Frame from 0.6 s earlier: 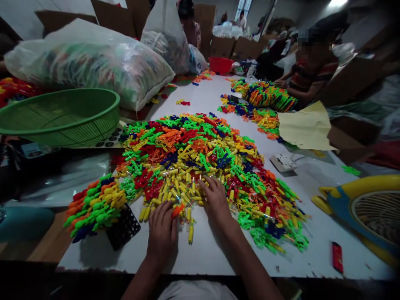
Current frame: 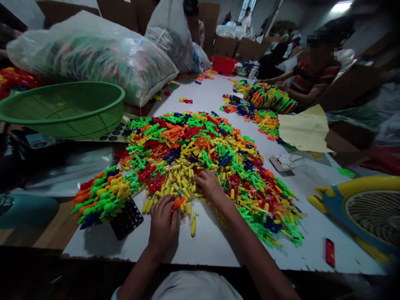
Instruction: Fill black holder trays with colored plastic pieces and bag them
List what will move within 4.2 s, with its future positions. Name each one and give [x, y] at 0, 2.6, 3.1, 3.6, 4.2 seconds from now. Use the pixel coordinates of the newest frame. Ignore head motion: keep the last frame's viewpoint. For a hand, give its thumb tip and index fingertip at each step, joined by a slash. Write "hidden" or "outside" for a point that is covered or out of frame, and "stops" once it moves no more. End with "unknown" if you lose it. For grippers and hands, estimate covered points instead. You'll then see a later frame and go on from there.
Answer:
red plastic figure: hidden hidden hidden [177, 187] [186, 194]

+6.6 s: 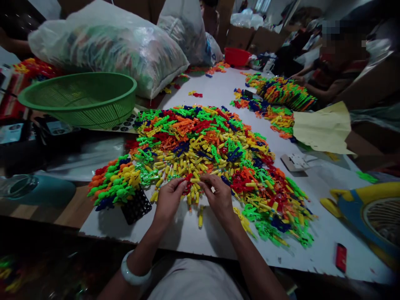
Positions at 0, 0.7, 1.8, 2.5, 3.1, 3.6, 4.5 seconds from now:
red plastic figure: [188, 181] [223, 187] hidden hidden hidden hidden hidden
green plastic figure: hidden hidden [182, 187] [186, 185] [250, 170] hidden hidden
left hand: [189, 181]/[188, 179] [190, 188]/[193, 183] [187, 183]/[186, 183] [185, 186]/[187, 184] [195, 199]/[192, 182] [204, 205]/[204, 186] [203, 203]/[201, 184]
right hand: [200, 183]/[199, 180] [239, 186]/[236, 182] [197, 190]/[195, 185] [197, 191]/[195, 190] [250, 186]/[253, 175] [244, 181]/[243, 174] [207, 188]/[206, 174]

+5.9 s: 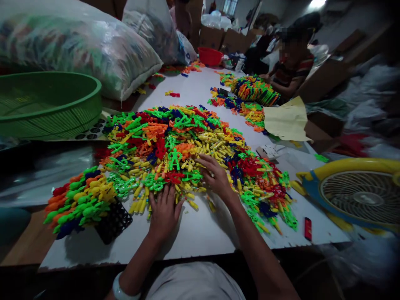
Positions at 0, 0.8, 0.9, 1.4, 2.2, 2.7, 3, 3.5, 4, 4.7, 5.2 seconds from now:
red plastic figure: [174, 178] [174, 178] [177, 177] [177, 187] [184, 194] [183, 200] [190, 202] hidden hidden hidden hidden
green plastic figure: [193, 177] [193, 177] [193, 177] [193, 177] [193, 177] [193, 177] [193, 177] [187, 183] [181, 189] [182, 190] [227, 180]
left hand: [182, 201]/[174, 186] [175, 188]/[170, 177] [178, 184]/[174, 171] [186, 189]/[182, 189] [186, 200]/[187, 205] [185, 206]/[183, 211] [193, 209]/[193, 212] [195, 181]/[199, 176] [183, 183]/[182, 183] [185, 191]/[183, 189] [167, 177]/[160, 165]
right hand: [202, 170]/[195, 163] [199, 181]/[203, 191] [200, 181]/[202, 187] [197, 195]/[194, 190] [194, 197]/[193, 204] [192, 201]/[189, 203] [198, 200]/[195, 197] [217, 183]/[219, 178] [191, 204]/[192, 207] [190, 199]/[192, 204] [233, 179]/[232, 172]

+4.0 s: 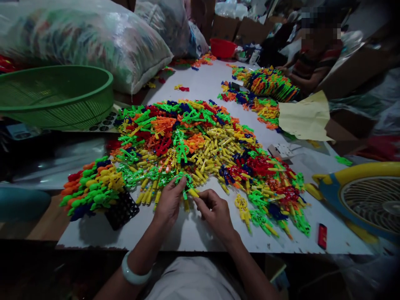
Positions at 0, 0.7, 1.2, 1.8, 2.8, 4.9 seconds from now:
green plastic figure: [186, 183] [186, 184] [233, 177] [231, 181] stops
orange plastic figure: hidden hidden hidden [165, 172] [183, 182] hidden
left hand: [188, 178]/[188, 178] [190, 186]/[188, 184] [173, 171]/[166, 158] [161, 177]/[163, 165] [186, 185]/[185, 178] [190, 199]/[194, 190]
right hand: [195, 198]/[197, 202] [195, 194]/[196, 199] [240, 176]/[240, 169] [209, 177]/[205, 173] [190, 189]/[191, 188] [224, 188]/[220, 186]

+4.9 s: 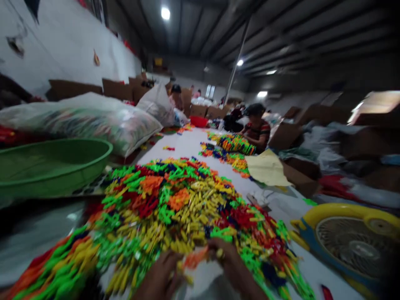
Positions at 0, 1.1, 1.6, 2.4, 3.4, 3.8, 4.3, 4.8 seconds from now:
yellow plastic figure: hidden [167, 246] [165, 259] [196, 236] [211, 235] [211, 235] hidden hidden
green plastic figure: hidden hidden hidden hidden [162, 257] [170, 265] hidden hidden
left hand: [178, 272]/[181, 258] [175, 252]/[178, 251] [171, 246]/[168, 248] [154, 251]/[158, 234] [166, 264]/[166, 267] [170, 275]/[168, 280] [159, 228]/[167, 212] [164, 230]/[162, 227]
right hand: [213, 249]/[209, 247] [177, 250]/[171, 240] [178, 272]/[178, 278] [208, 248]/[207, 247] [178, 266]/[170, 253] [180, 265]/[172, 260] [216, 237]/[205, 230] [179, 244]/[174, 240]

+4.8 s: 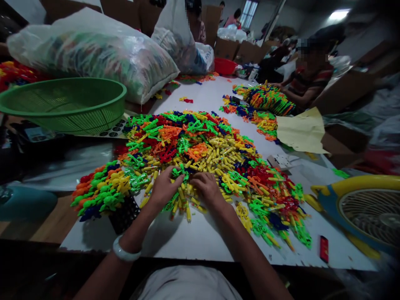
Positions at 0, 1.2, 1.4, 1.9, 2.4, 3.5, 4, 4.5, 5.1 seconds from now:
green plastic figure: [180, 173] [197, 205] [225, 199] hidden hidden hidden hidden hidden hidden
orange plastic figure: hidden hidden hidden hidden [181, 165] [191, 184] [221, 189] hidden hidden
yellow plastic figure: hidden hidden hidden hidden hidden hidden hidden [175, 176] [184, 181]
left hand: [183, 174]/[181, 171] [196, 207]/[198, 206] [188, 178]/[197, 169] [196, 149]/[198, 147] [181, 158]/[180, 161] [193, 191]/[195, 190] [191, 175]/[186, 171] [183, 174]/[180, 173] [185, 178]/[183, 178]
right hand: [195, 186]/[191, 182] [209, 199]/[205, 197] [236, 188]/[229, 186] [197, 201]/[197, 198] [206, 188]/[207, 184] [202, 183]/[203, 181] [225, 181]/[220, 176] [210, 186]/[206, 184] [193, 193]/[197, 184]

